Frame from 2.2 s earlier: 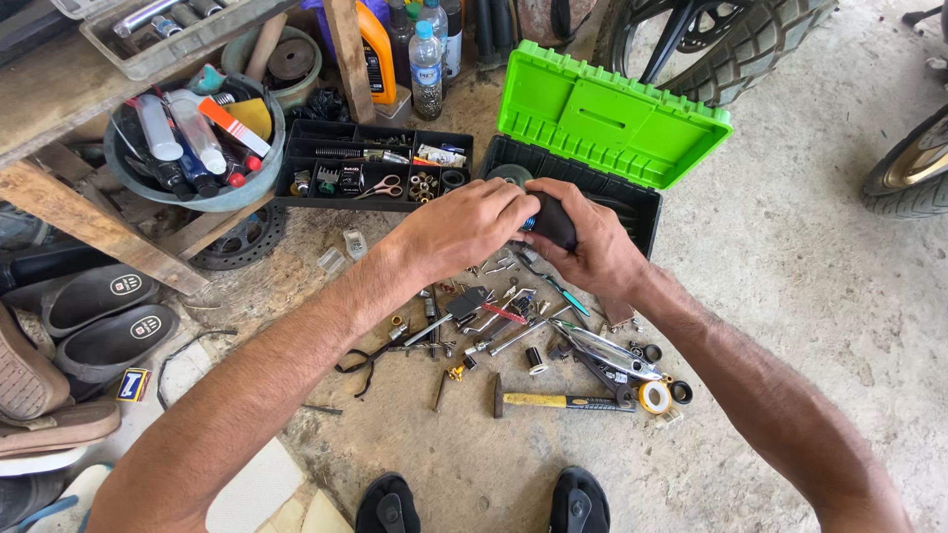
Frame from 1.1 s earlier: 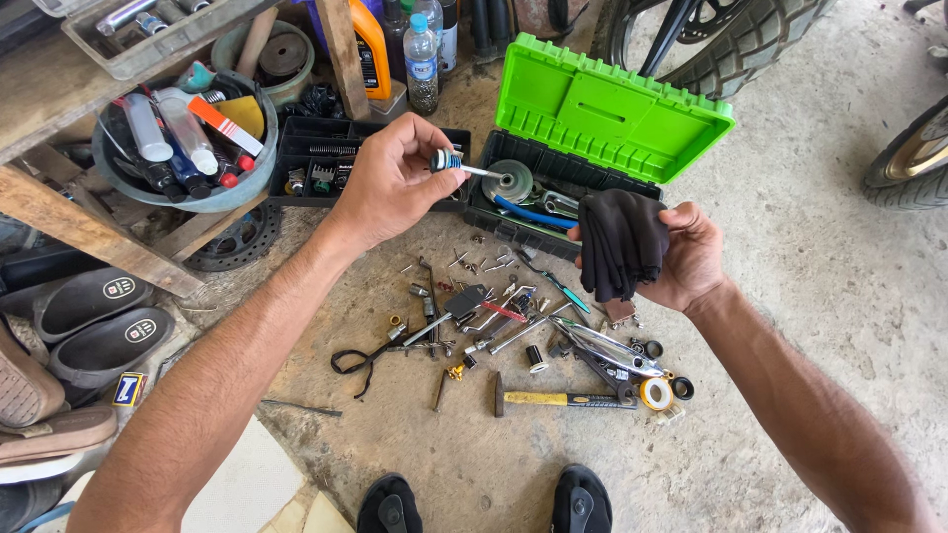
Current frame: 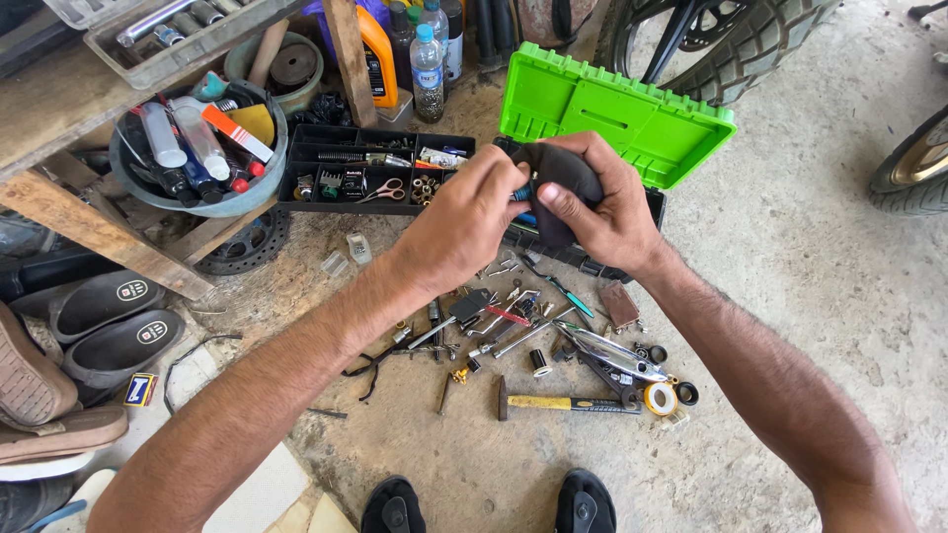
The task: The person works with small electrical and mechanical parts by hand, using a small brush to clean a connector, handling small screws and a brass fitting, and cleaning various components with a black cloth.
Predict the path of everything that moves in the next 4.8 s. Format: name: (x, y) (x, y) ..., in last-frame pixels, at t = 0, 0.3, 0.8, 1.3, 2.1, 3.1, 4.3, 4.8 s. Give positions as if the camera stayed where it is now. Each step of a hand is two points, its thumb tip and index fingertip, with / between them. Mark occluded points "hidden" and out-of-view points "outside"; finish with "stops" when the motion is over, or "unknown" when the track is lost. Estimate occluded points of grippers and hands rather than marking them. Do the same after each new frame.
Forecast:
black cloth: (563, 190) (571, 178) (584, 176) (589, 201) (567, 221) (573, 189) (572, 300) (590, 313)
metal pin with blue connector head: (523, 188) (529, 181) (544, 165) (530, 142) (546, 168) (540, 181) (545, 232) (544, 242)
left hand: (529, 207)/(525, 180) (535, 200)/(531, 171) (539, 176)/(538, 172) (511, 155)/(519, 151) (532, 181)/(517, 187) (526, 195)/(524, 181) (535, 242)/(535, 229) (534, 254)/(534, 242)
right hand: (540, 194)/(543, 151) (549, 169)/(549, 150) (564, 189)/(576, 138) (598, 196)/(591, 170) (551, 214)/(557, 198) (568, 175)/(557, 145) (566, 301)/(576, 282) (572, 301)/(586, 274)

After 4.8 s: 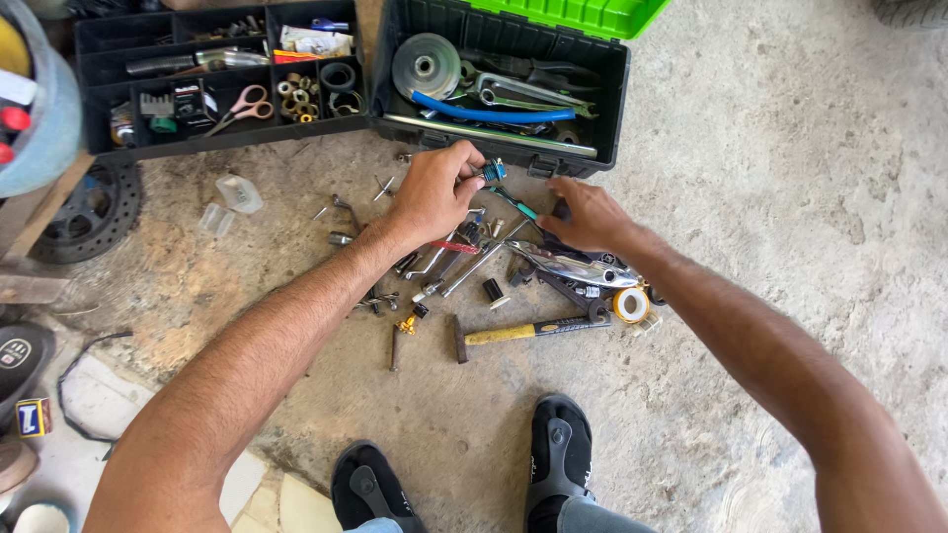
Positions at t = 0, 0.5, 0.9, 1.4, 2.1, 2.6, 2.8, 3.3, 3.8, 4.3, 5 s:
black cloth: (560, 230) (574, 246) stops
metal pin with blue connector head: (492, 170) (458, 200) (463, 180) (384, 98) (331, 61) (355, 68) (357, 69) (333, 65) stops
left hand: (480, 183)/(478, 167) (461, 207)/(462, 191) (431, 199)/(425, 185) (318, 135)/(292, 125) (309, 84)/(305, 80) (333, 84)/(333, 84) (331, 100)/(335, 90) (323, 106)/(309, 100) (294, 217)/(294, 193) (300, 265)/(296, 254) (293, 264)/(287, 250)
right hand: (536, 223)/(551, 182) (475, 203)/(463, 192) (484, 177)/(463, 163) (423, 111)/(417, 71) (365, 71)/(363, 53) (376, 75)/(378, 59) (376, 75)/(374, 60) (380, 82)/(375, 56) (404, 140)/(393, 113) (391, 220)/(383, 194) (474, 238)/(465, 211)

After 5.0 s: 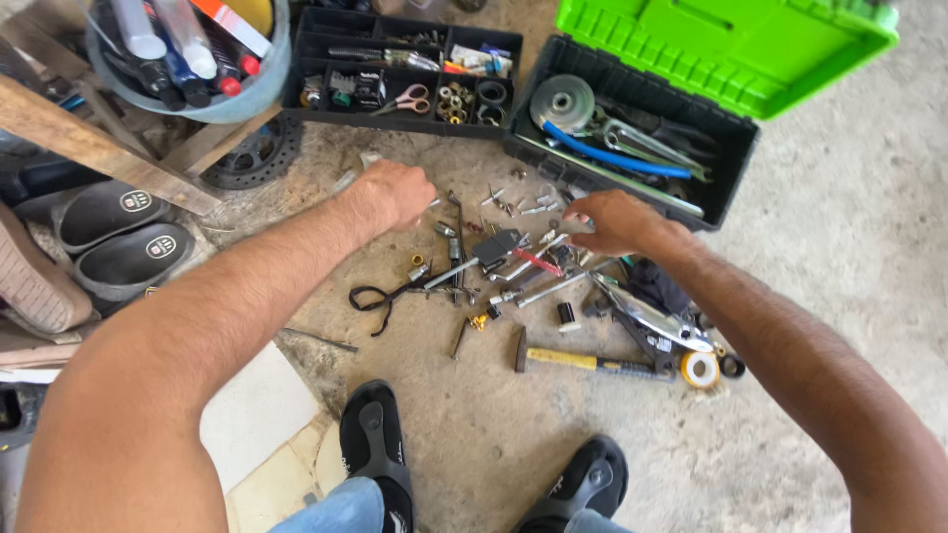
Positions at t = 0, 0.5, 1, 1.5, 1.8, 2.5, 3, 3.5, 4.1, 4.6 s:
brass ring fitting: (416, 259) hidden hidden hidden (546, 181) (598, 168) (589, 157) (552, 157) (498, 167) (499, 146)
teal and black toothbrush: (597, 224) (597, 224) (597, 224) (597, 224) (597, 224) (597, 224) (597, 224) (597, 224) (590, 215) (559, 185)
left hand: (406, 218)/(403, 206) (399, 265)/(418, 259) (437, 254)/(425, 252) (449, 224)/(457, 196) (548, 202)/(551, 177) (590, 189)/(595, 149) (589, 182)/(606, 131) (557, 173)/(552, 146) (503, 182)/(505, 159) (505, 161)/(507, 135)
right hand: (567, 242)/(564, 216) (581, 258)/(579, 227) (565, 277)/(561, 246) (575, 274)/(578, 245) (600, 210)/(578, 211) (619, 171)/(593, 162) (609, 162)/(590, 163) (567, 194)/(563, 194) (603, 246)/(601, 222) (572, 205)/(568, 191)

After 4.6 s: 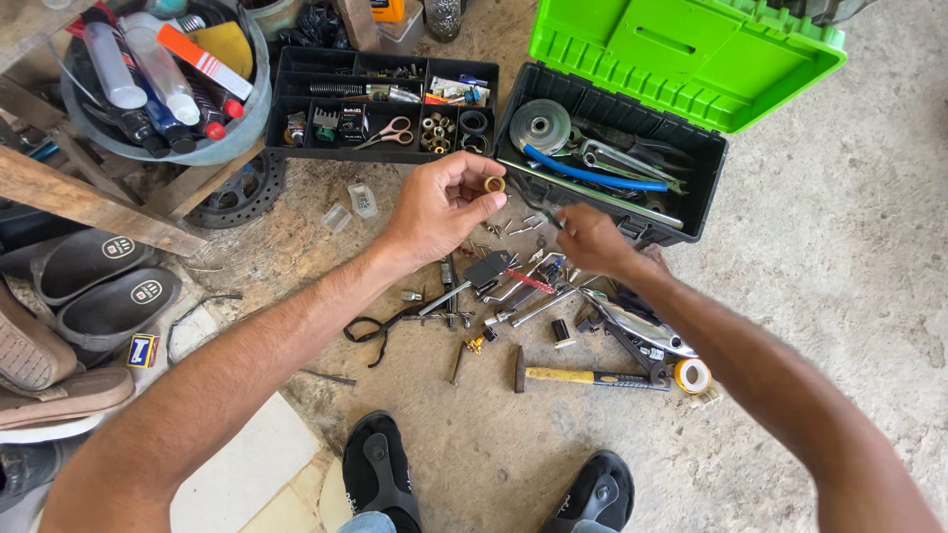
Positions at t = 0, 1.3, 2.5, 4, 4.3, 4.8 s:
brass ring fitting: (495, 185) (527, 171) (540, 151) (538, 162) (526, 140) (534, 145)
teal and black toothbrush: (548, 215) (622, 222) (606, 223) (621, 217) (593, 268) (614, 216)
left hand: (502, 199)/(502, 175) (532, 192)/(527, 168) (536, 166)/(534, 141) (542, 169)/(537, 147) (523, 148)/(522, 129) (529, 144)/(540, 141)
right hand: (561, 232)/(556, 219) (613, 182)/(609, 212) (571, 185)/(570, 222) (596, 177)/(579, 231) (580, 233)/(576, 279) (592, 169)/(571, 225)

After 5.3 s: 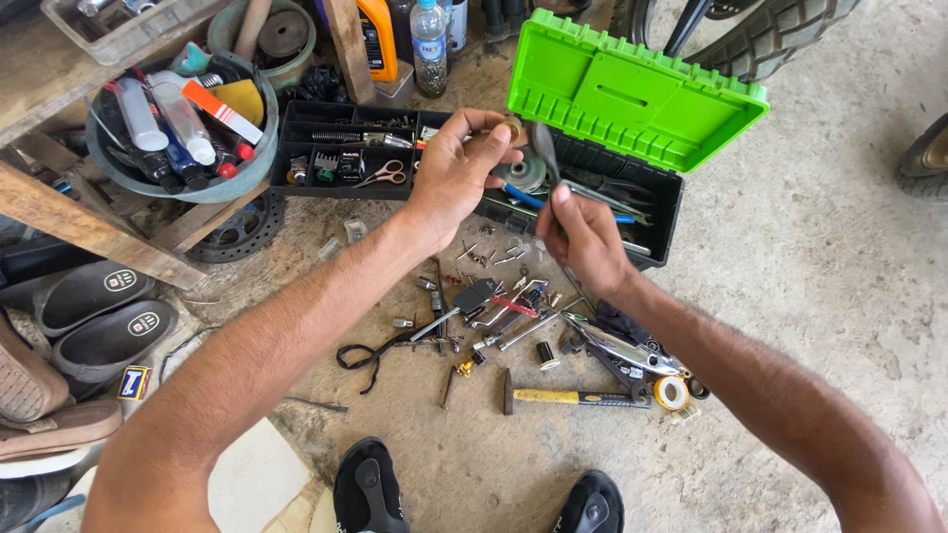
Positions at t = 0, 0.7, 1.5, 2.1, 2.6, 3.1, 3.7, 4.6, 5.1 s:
black cloth: (618, 321) (618, 321) (618, 321) (618, 321) (618, 321) (618, 321) (618, 321) (598, 289) (565, 233)
brass ring fitting: (511, 129) (562, 86) (556, 143) (524, 150) (520, 154) (495, 177) (531, 239) (549, 250) (539, 227)
teal and black toothbrush: (554, 178) (605, 120) (606, 157) (583, 188) (552, 199) (540, 254) (541, 291) stops
left hand: (505, 129)/(507, 125) (564, 97)/(565, 79) (557, 151)/(559, 133) (523, 155)/(527, 143) (517, 156)/(525, 156) (496, 181)/(499, 174) (533, 239)/(533, 236) (548, 250)/(549, 248) (532, 227)/(529, 229)
right hand: (561, 194)/(543, 239) (604, 146)/(566, 186) (608, 184)/(575, 221) (587, 208)/(560, 246) (560, 215)/(536, 253) (542, 268)/(543, 263) (571, 277)/(571, 268) (594, 317)/(602, 290) (556, 259)/(568, 224)

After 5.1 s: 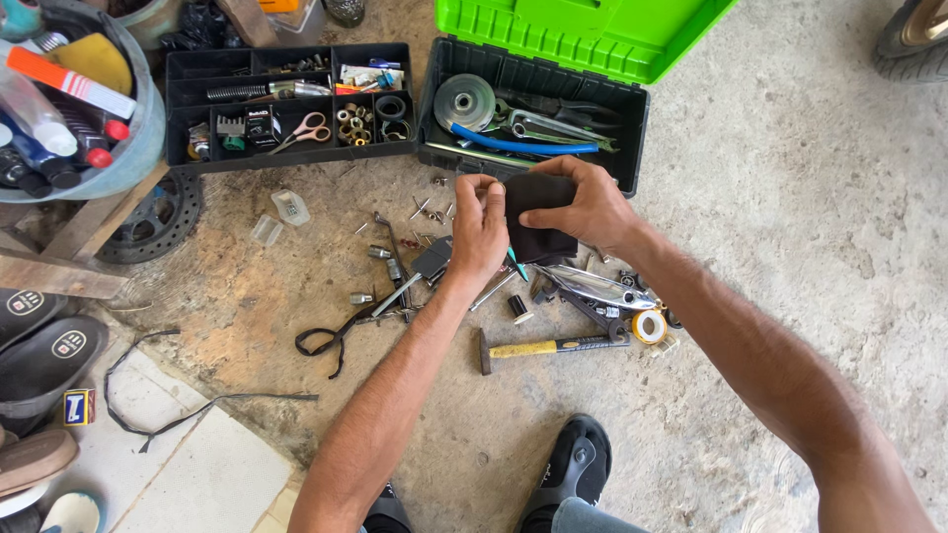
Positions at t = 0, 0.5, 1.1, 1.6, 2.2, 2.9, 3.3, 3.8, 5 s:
black cloth: (539, 216) (525, 236) (501, 251) (572, 273) hidden (548, 226) hidden (524, 280) (619, 301)
brass ring fitting: (505, 186) (487, 159) (475, 150) (464, 141) (471, 146) (460, 147) (461, 145) (462, 142) (488, 150)
left hand: (497, 186)/(493, 187) (485, 164)/(482, 158) (478, 159)/(475, 153) (467, 150)/(462, 141) (480, 149)/(462, 112) (464, 150)/(456, 130) (483, 162)/(448, 126) (465, 153)/(449, 126) (491, 172)/(479, 129)
right hand: (528, 224)/(539, 177) (507, 224)/(509, 166) (473, 182)/(480, 118) (486, 188)/(498, 134) (505, 169)/(493, 116) (526, 182)/(529, 128) (509, 189)/(494, 139) (508, 218)/(506, 174) (550, 191)/(554, 135)

